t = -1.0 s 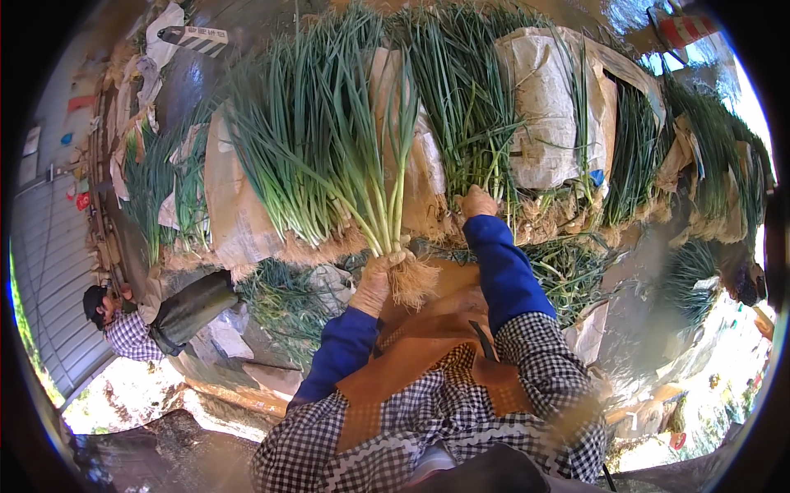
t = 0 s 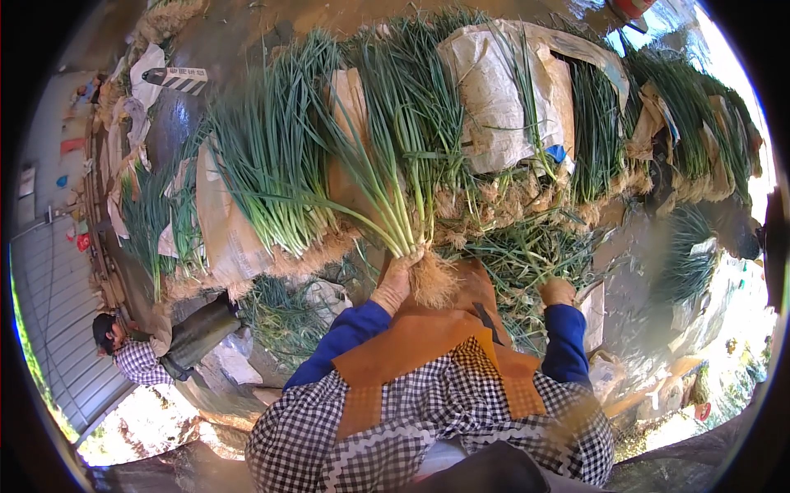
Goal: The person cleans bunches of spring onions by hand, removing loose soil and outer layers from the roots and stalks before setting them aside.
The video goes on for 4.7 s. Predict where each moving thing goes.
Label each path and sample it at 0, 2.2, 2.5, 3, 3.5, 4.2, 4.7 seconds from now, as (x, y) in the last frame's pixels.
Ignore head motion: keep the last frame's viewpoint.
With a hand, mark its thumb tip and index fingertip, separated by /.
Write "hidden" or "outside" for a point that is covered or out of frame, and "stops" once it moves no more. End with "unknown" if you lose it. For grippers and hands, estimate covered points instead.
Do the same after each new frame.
left hand: (417, 252)/(420, 246) (404, 246)/(413, 242) (415, 259)/(415, 252) (413, 255)/(420, 251) (402, 258)/(415, 253) (407, 266)/(416, 265) (414, 264)/(419, 260)
right hand: (535, 276)/(546, 284) (468, 267)/(471, 256) (418, 244)/(436, 246) (444, 296)/(452, 304) (419, 255)/(407, 240) (424, 209)/(430, 206) (426, 211)/(435, 212)

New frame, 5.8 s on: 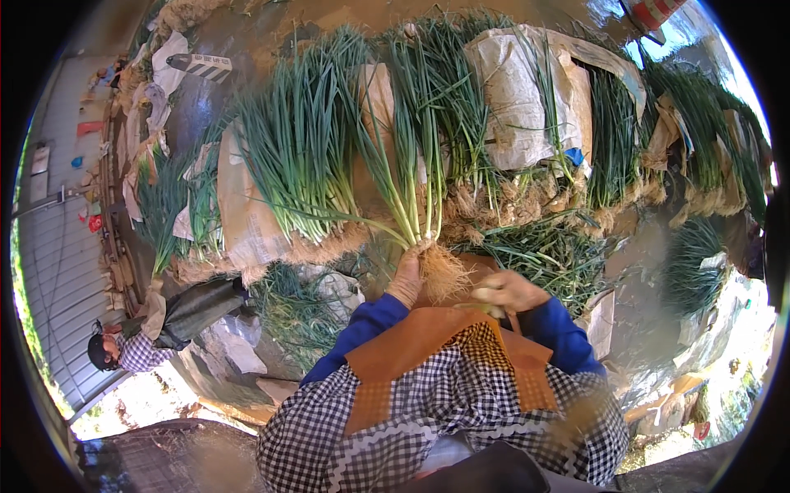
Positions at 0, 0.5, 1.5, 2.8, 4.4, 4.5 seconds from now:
bunch of spring onions: (411, 195) (399, 185) (345, 180) (410, 178) (425, 182) (419, 183)
left hand: (423, 242)/(433, 241) (394, 239)/(408, 234) (345, 243)/(356, 224) (424, 235)/(433, 234) (430, 242)/(443, 238) (428, 243)/(442, 239)
right hand: (477, 292)/(478, 292) (489, 198)/(481, 211) (438, 195)/(437, 194) (520, 284)/(534, 282) (500, 202)/(488, 211) (505, 196)/(489, 204)

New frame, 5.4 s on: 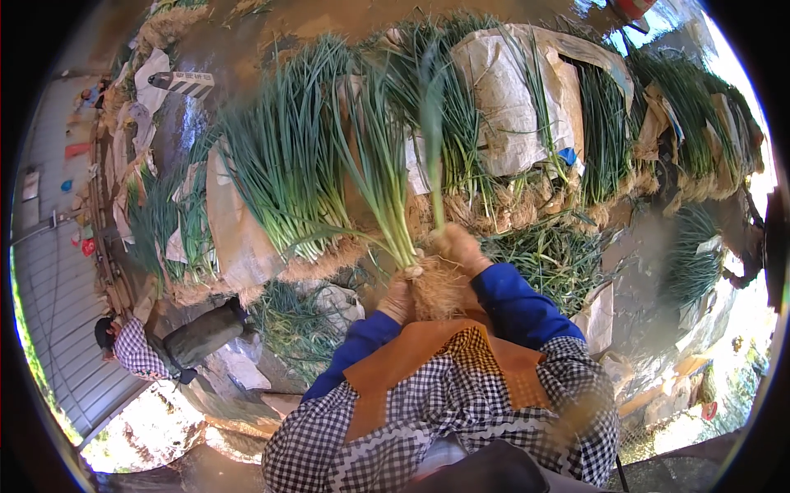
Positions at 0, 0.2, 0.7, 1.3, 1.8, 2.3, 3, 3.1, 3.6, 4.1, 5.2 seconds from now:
bunch of spring onions: (389, 203) (386, 202) (338, 193) (357, 191) (393, 202) (375, 195) (404, 186) (411, 190) (406, 193) (393, 192) (402, 187)
left hand: (417, 271)/(420, 258) (405, 269)/(411, 258) (363, 254)/(368, 234) (389, 254)/(397, 234) (440, 263)/(443, 251) (403, 262)/(409, 252) (452, 249)/(454, 238) (457, 252)/(463, 240) (438, 240)/(442, 236) (405, 250)/(419, 238) (430, 255)/(434, 246)
right hand: (433, 232)/(436, 236) (465, 189)/(482, 178) (514, 183)/(511, 181) (551, 245)/(560, 244) (440, 234)/(451, 242) (488, 178)/(500, 177) (451, 207)/(451, 196) (450, 200)/(448, 199) (524, 250)/(517, 253) (494, 215)/(490, 214) (429, 193)/(433, 193)

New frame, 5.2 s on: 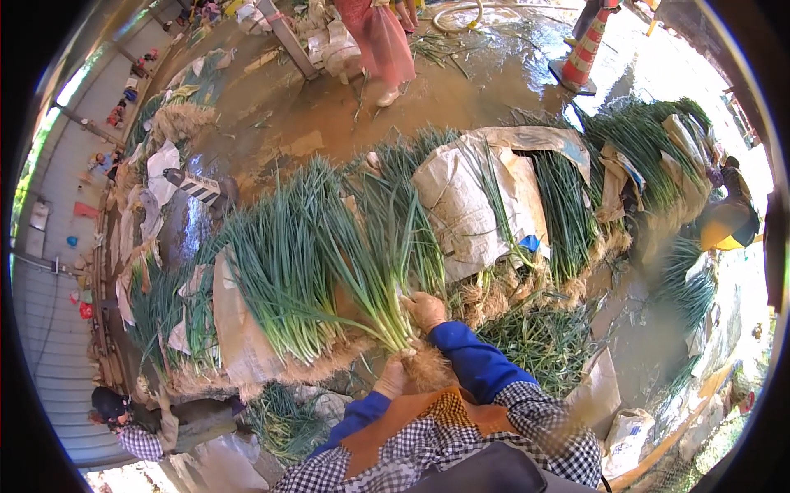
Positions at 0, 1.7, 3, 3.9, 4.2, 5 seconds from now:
bunch of spring onions: (380, 296) (369, 305) (345, 300) (329, 308) (333, 305) (390, 303)
left hand: (410, 352)/(413, 344) (386, 359)/(396, 349) (362, 363)/(375, 343) (348, 363)/(361, 346) (349, 366)/(361, 353) (423, 351)/(427, 347)
right hand: (404, 299)/(408, 299) (500, 340)/(507, 344) (452, 291)/(456, 286) (409, 286)/(405, 276) (441, 283)/(451, 282) (445, 291)/(455, 300)

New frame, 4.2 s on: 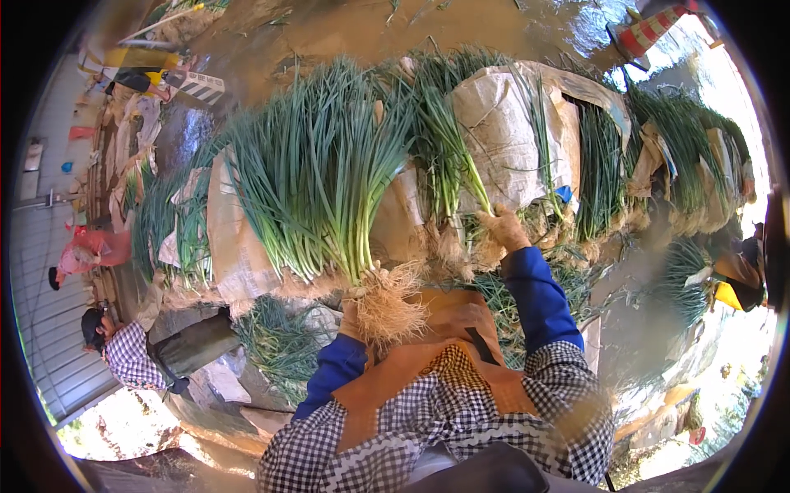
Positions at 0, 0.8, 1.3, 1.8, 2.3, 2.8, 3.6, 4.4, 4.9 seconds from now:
bunch of spring onions: (354, 216) (418, 224) (398, 204) (399, 223) (408, 236) (406, 226) (401, 221) (401, 221) (405, 227)
left hand: (363, 289)/(376, 274) (443, 283)/(448, 279) (411, 267)/(420, 257) (410, 287)/(422, 285) (425, 294)/(439, 289) (411, 292)/(422, 284) (403, 288)/(419, 280) (399, 289)/(412, 283) (408, 285)/(418, 277)
right hand: (478, 214)/(486, 215) (479, 222)/(487, 235) (508, 292)/(514, 298) (431, 241)/(435, 246) (508, 293)/(501, 309) (472, 247)/(461, 247) (449, 310)/(451, 304) (450, 247)/(447, 242) (470, 302)/(466, 307)

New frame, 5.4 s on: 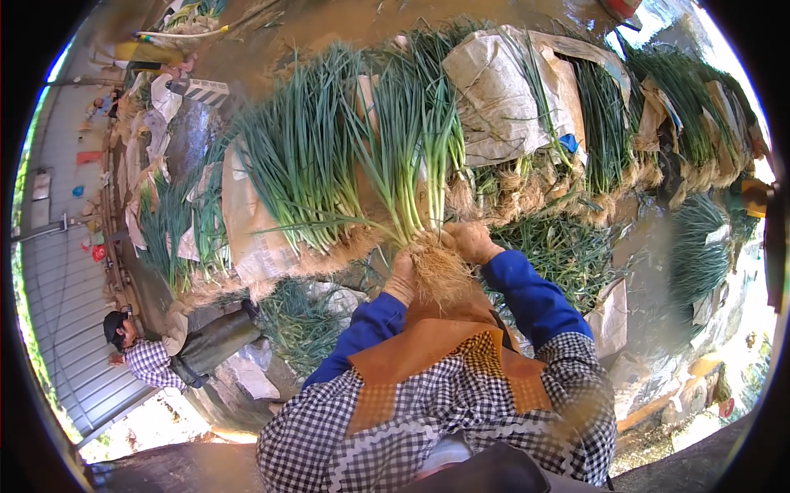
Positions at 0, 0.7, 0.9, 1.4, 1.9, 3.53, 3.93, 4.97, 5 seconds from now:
bunch of spring onions: (410, 187) (403, 186) (411, 190) (414, 201) (417, 194) (424, 195) (429, 192) (436, 187) (422, 184)
left hand: (418, 243)/(428, 234) (403, 241)/(422, 237) (423, 255)/(428, 241) (429, 257)/(437, 256) (429, 260)/(437, 250) (440, 256)/(454, 244) (431, 251)/(442, 239) (438, 259)/(445, 260) (437, 259)/(445, 261)
right hand: (440, 232)/(446, 230) (506, 290)/(507, 281) (468, 226)/(456, 224) (463, 220)/(456, 232) (456, 219)/(450, 221) (494, 246)/(489, 258) (484, 241)/(487, 226) (438, 237)/(439, 229) (437, 242)/(438, 233)

